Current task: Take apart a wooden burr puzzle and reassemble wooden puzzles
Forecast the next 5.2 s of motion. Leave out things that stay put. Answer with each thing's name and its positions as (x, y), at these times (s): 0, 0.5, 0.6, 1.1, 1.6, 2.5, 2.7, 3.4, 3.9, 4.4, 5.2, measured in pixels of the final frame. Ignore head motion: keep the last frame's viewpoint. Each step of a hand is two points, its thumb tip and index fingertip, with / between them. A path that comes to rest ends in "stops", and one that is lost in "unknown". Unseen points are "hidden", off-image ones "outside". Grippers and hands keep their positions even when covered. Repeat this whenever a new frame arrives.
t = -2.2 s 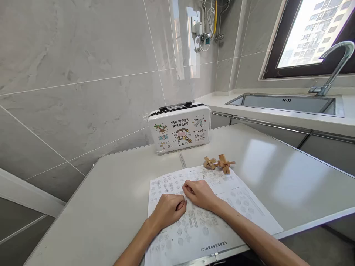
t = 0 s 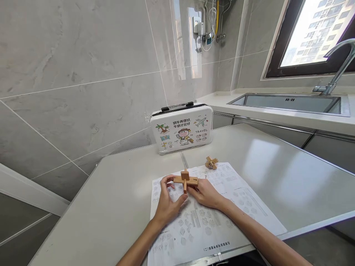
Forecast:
dark wooden burr puzzle: (185, 180) (181, 184) (181, 185) (182, 187) (182, 188) (179, 186) stops
left hand: (185, 193)/(173, 177) (189, 196)/(178, 174) (190, 197)/(178, 175) (191, 199)/(180, 177) (191, 199)/(180, 177) (188, 200)/(178, 174) (188, 201)/(178, 174) (182, 195)/(176, 174) (181, 197)/(178, 174) (183, 191)/(170, 169) (181, 188)/(172, 173)
right hand: (188, 187)/(186, 192) (188, 185)/(184, 181) (188, 180)/(186, 181) (187, 180)/(188, 183) (187, 180)/(187, 182) (188, 182)/(188, 182) (189, 183)/(188, 183) (188, 179)/(186, 178) stops

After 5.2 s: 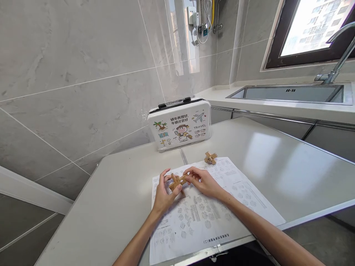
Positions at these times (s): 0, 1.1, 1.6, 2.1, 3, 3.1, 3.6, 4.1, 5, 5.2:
dark wooden burr puzzle: (177, 182) (179, 182) (182, 175) (181, 175) (178, 182) (178, 182) (166, 177) (164, 176) (167, 178) (170, 180)
left hand: (180, 184)/(171, 170) (168, 174)/(162, 169) (173, 181)/(163, 171) (171, 178)/(168, 167) (183, 192)/(172, 170) (183, 192)/(172, 169) (174, 183)/(162, 165) (171, 179)/(158, 166) (172, 181)/(166, 170) (175, 183)/(169, 171)
right hand: (185, 177)/(184, 176) (187, 174)/(185, 175) (191, 167)/(189, 168) (190, 168)/(188, 169) (187, 173)/(185, 174) (186, 173)/(185, 174) (202, 157)/(201, 161) (192, 169)/(193, 170) (190, 172)/(191, 173) (189, 175)/(189, 174)

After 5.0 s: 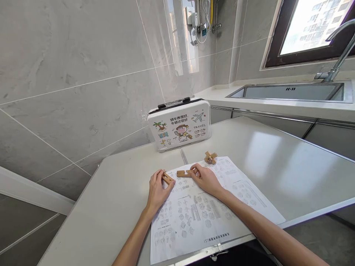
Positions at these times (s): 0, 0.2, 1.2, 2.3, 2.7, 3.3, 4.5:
dark wooden burr puzzle: (168, 178) (171, 180) (178, 186) (158, 178) stops
light wooden burr puzzle: (210, 158) (210, 158) (210, 158) (210, 158) (211, 157) (209, 158) (178, 182)
left hand: (173, 181)/(166, 170) (176, 183)/(169, 171) (182, 194)/(180, 175) (179, 187)/(182, 186) (180, 188)/(182, 188) (180, 189)/(183, 189) (183, 190)/(180, 176)
right hand: (190, 171)/(191, 172) (189, 175)/(190, 174) (187, 185)/(184, 183) (195, 170)/(195, 162) (199, 167)/(205, 157) (201, 166)/(207, 154) (186, 180)/(183, 181)

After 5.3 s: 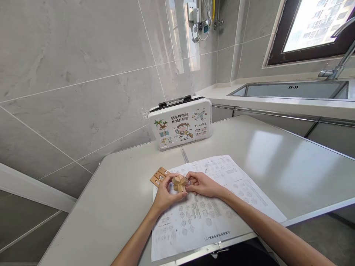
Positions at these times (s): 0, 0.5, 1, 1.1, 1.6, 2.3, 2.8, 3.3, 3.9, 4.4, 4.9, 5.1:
light wooden burr puzzle: (180, 183) (178, 181) (176, 178) (176, 178) (171, 177) (178, 178) (179, 181) (181, 178) (182, 178) (181, 179) (179, 184) (177, 184)
left hand: (187, 193)/(180, 177) (184, 186)/(179, 181) (181, 181)/(176, 177) (180, 180)/(176, 176) (177, 178)/(172, 175) (182, 184)/(177, 173) (185, 186)/(179, 175) (184, 188)/(175, 181) (185, 187)/(176, 177) (185, 188)/(179, 173) (187, 189)/(182, 174) (186, 189)/(182, 175)
right hand: (185, 189)/(187, 186) (184, 187)/(183, 180) (185, 179)/(185, 177) (185, 180)/(185, 177) (187, 180)/(186, 179) (187, 177)/(189, 176) (186, 180)/(184, 179) (192, 171)/(193, 171) (192, 174)/(194, 175) (189, 181)/(191, 179) (188, 186)/(186, 185) (187, 188)/(183, 188)

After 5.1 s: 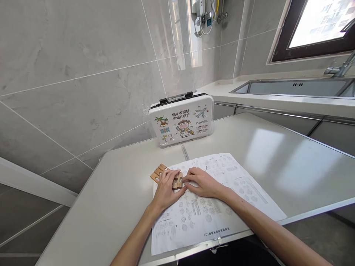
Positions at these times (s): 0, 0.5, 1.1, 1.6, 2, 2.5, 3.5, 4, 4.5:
left hand: (186, 186)/(182, 171) (177, 186)/(181, 172) (143, 165)/(146, 167) (148, 165)/(148, 166) (149, 165)/(149, 166) (149, 165)/(149, 166) (150, 166)/(150, 167) (151, 166)/(151, 167) (155, 165)/(157, 167)
right hand: (187, 184)/(183, 184) (187, 182)/(185, 181) (193, 174)/(190, 177) (194, 174)/(194, 179) (194, 174)/(194, 180) stops

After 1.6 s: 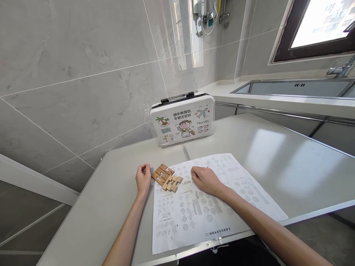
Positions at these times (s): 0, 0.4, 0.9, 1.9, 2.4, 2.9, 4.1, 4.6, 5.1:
left hand: (149, 165)/(149, 166) (150, 165)/(150, 166) (150, 165)/(150, 166) (151, 165)/(151, 166) (152, 165)/(152, 166) (156, 165)/(158, 167) (168, 171)/(166, 165) (169, 172)/(162, 163) (169, 172)/(161, 164)

